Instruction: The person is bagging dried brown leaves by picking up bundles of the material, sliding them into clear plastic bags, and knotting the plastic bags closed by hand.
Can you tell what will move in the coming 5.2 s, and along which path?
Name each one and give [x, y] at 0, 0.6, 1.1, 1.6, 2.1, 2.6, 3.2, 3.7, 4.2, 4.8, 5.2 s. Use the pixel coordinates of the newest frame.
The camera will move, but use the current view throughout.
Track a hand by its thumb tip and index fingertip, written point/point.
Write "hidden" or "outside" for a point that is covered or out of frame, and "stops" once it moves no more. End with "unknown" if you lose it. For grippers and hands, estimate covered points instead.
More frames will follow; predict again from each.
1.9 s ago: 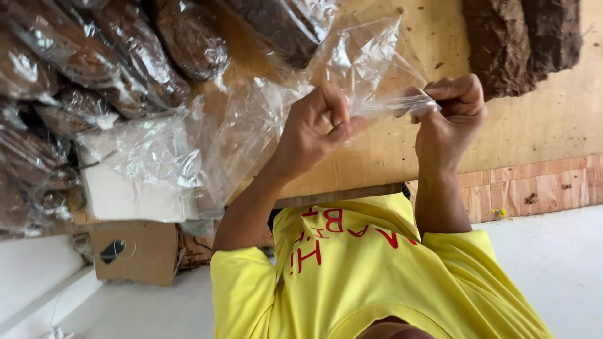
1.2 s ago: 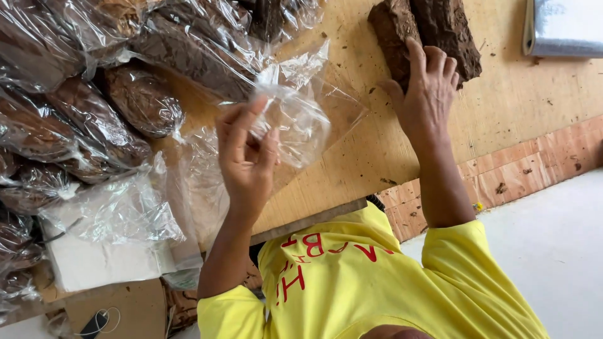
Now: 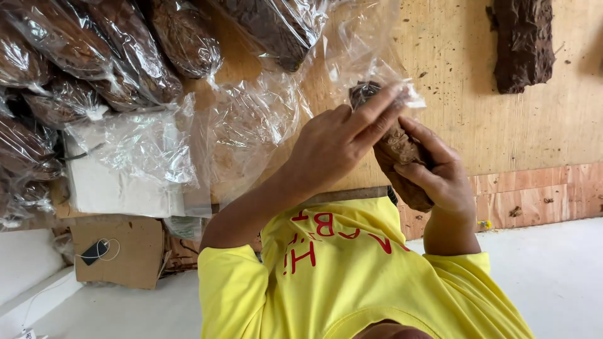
light brown dried leaf bundle: [396, 146] [395, 129] [401, 110] [383, 144] [325, 112] [284, 116] [242, 100] [249, 104] [271, 102] [375, 207] [400, 232]
clear plastic bag: [369, 57] [397, 86] [409, 102] [380, 141] [315, 112] [282, 112] [231, 92] [229, 98] [290, 107] [355, 197] [378, 215]
left hand: [371, 112]/[404, 101] [384, 155]/[426, 155] [391, 202]/[420, 201] [360, 177]/[321, 104] [308, 115]/[291, 68] [311, 119]/[298, 90] [292, 108]/[267, 83] [294, 108]/[257, 72] [220, 87]/[223, 60] [297, 187]/[316, 143] [378, 186]/[370, 200]
right hand: [402, 167]/[405, 121] [407, 146]/[400, 139] [414, 126]/[390, 120] [391, 100]/[367, 68] [389, 155]/[350, 111] [367, 149]/[346, 103] [351, 160]/[425, 124] [320, 131]/[330, 91] [403, 169]/[399, 164] [342, 167]/[330, 147] [365, 157]/[364, 146]

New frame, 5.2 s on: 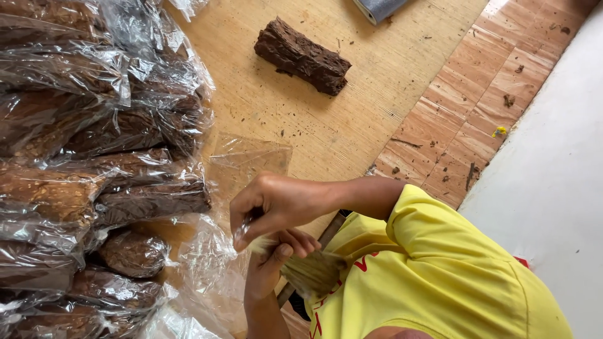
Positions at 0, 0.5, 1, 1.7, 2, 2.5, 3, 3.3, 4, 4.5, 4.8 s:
light brown dried leaf bundle: [309, 271] [312, 284] [312, 291] [301, 299] [295, 314] [291, 332] [276, 288] [314, 221] [264, 205] [311, 270] [299, 259]
clear plastic bag: [301, 266] [306, 275] [302, 281] [294, 290] [295, 309] [299, 305] [287, 284] [310, 222] [264, 203] [309, 270] [295, 258]
left hand: [289, 245]/[301, 255] [310, 247]/[308, 270] [296, 262]/[297, 283] [288, 254]/[302, 249] [320, 271]/[311, 294] [322, 288]/[316, 307] [282, 295]/[281, 280] [247, 250]/[242, 246] [254, 258]/[245, 260] [267, 270]/[264, 266] [260, 254]/[258, 246]
right hand: [241, 250]/[238, 242] [279, 257]/[275, 260] [280, 240]/[259, 223] [329, 307]/[286, 306] [306, 268]/[288, 264] [318, 263]/[326, 246] [313, 257]/[298, 258] [259, 224]/[255, 223] [262, 270]/[253, 272] [269, 276]/[258, 272] [261, 251]/[251, 240]

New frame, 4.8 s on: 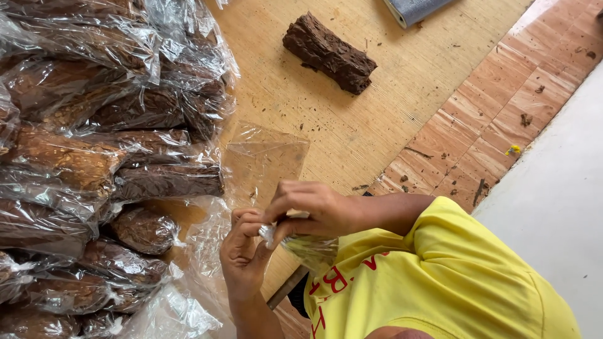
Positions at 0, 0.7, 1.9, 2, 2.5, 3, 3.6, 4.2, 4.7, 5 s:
light brown dried leaf bundle: [311, 250] [301, 257] [288, 256] [286, 256] [287, 257] [288, 254] [272, 230] [280, 230] [279, 222] [275, 226]
clear plastic bag: [307, 249] [298, 255] [288, 255] [287, 254] [288, 255] [288, 253] [269, 229] [277, 230] [276, 221] [272, 226]
left hand: [273, 242]/[271, 233] [278, 238]/[276, 232] [268, 221]/[268, 217] [267, 221]/[267, 214] [269, 216]/[263, 209] [270, 214]/[265, 207] [225, 211]/[211, 194] [227, 215]/[214, 205] [235, 204]/[226, 198] [227, 209]/[213, 208]
right hand: [275, 237]/[267, 226] [283, 236]/[279, 230] [276, 215]/[270, 213] [274, 210]/[270, 210] [272, 206]/[268, 204] [272, 198]/[267, 193] [268, 243]/[243, 200] [273, 240]/[245, 205] [283, 227]/[261, 189] [284, 228]/[265, 195]

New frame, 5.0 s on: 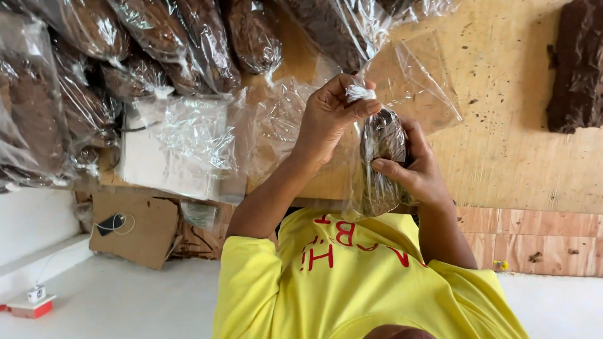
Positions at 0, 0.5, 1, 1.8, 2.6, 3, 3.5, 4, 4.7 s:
light brown dried leaf bundle: [383, 160] [381, 160] [390, 111] [385, 106] [491, 227] hidden hidden hidden hidden
clear plastic bag: [381, 157] [378, 156] [390, 109] [383, 104] [489, 228] hidden hidden hidden hidden
clear plastic bag: [281, 122] [281, 122] [281, 122] [281, 122] [281, 122] [281, 122] [294, 127] [316, 142] [325, 138]
left hand: [380, 107]/[365, 91] [355, 88]/[364, 87] [357, 92]/[352, 80] [393, 118]/[391, 100] [321, 131]/[319, 119] [302, 124]/[301, 115] [365, 161]/[339, 116] [347, 150]/[349, 150] [385, 170]/[386, 146]
right hand: [375, 165]/[391, 123] [375, 164]/[386, 130] [453, 151]/[450, 113] [416, 141]/[433, 121] [523, 231]/[524, 223] [472, 233]/[465, 217] [403, 196]/[398, 194] [423, 187]/[405, 116] [387, 171]/[398, 169]

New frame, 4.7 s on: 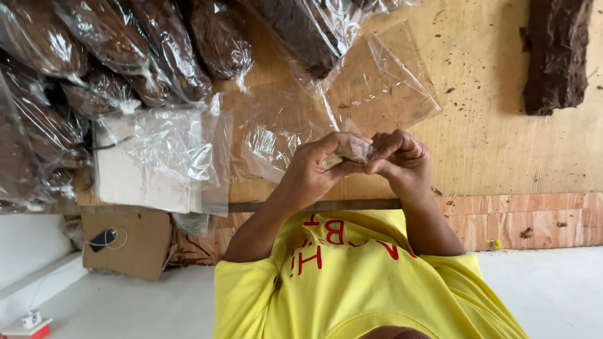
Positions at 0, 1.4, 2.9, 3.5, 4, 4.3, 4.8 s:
dark brown dried leaf bundle: [556, 55] [556, 55] hidden [509, 103] [456, 114] [461, 92] [397, 143]
clear plastic bag: [301, 137] [373, 92] [382, 104] [384, 96] [366, 87] [366, 84] [366, 74]
left hand: [364, 164]/[362, 140] [397, 131]/[388, 122] [365, 129]/[369, 106] [357, 109]/[373, 97] [352, 106]/[364, 95] [355, 104]/[371, 86] [361, 117]/[381, 89]
right hand: [367, 164]/[379, 161] [382, 134]/[397, 135] [542, 77]/[550, 60] [529, 113]/[543, 79] [475, 139]/[488, 107] [427, 130]/[483, 89] [417, 163]/[429, 137]

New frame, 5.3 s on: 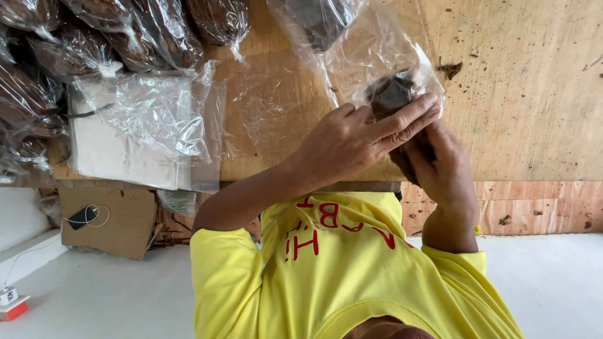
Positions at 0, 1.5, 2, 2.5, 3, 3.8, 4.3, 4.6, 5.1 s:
dark brown dried leaf bundle: [403, 124] [400, 124] [380, 129] [389, 131] [386, 134] [385, 116] [397, 101] [379, 110] [326, 60]
clear plastic bag: [386, 61] [407, 54] [381, 80] [385, 78] [379, 87] [394, 119] [408, 124] [393, 124] [357, 75]
left hand: [384, 114]/[436, 112] [369, 106]/[427, 106] [380, 155]/[417, 143] [385, 162]/[426, 155] [382, 153]/[427, 144] [395, 193]/[441, 199] [386, 111]/[342, 73] [384, 98]/[365, 41] [330, 46]/[292, 8]
right hand: [406, 140]/[417, 105] [404, 135]/[434, 95] [395, 131]/[386, 127] [400, 144]/[395, 129] [399, 143]/[399, 126] [384, 121]/[408, 83] [394, 126]/[418, 92] [387, 115]/[405, 71] [382, 114]/[395, 64]

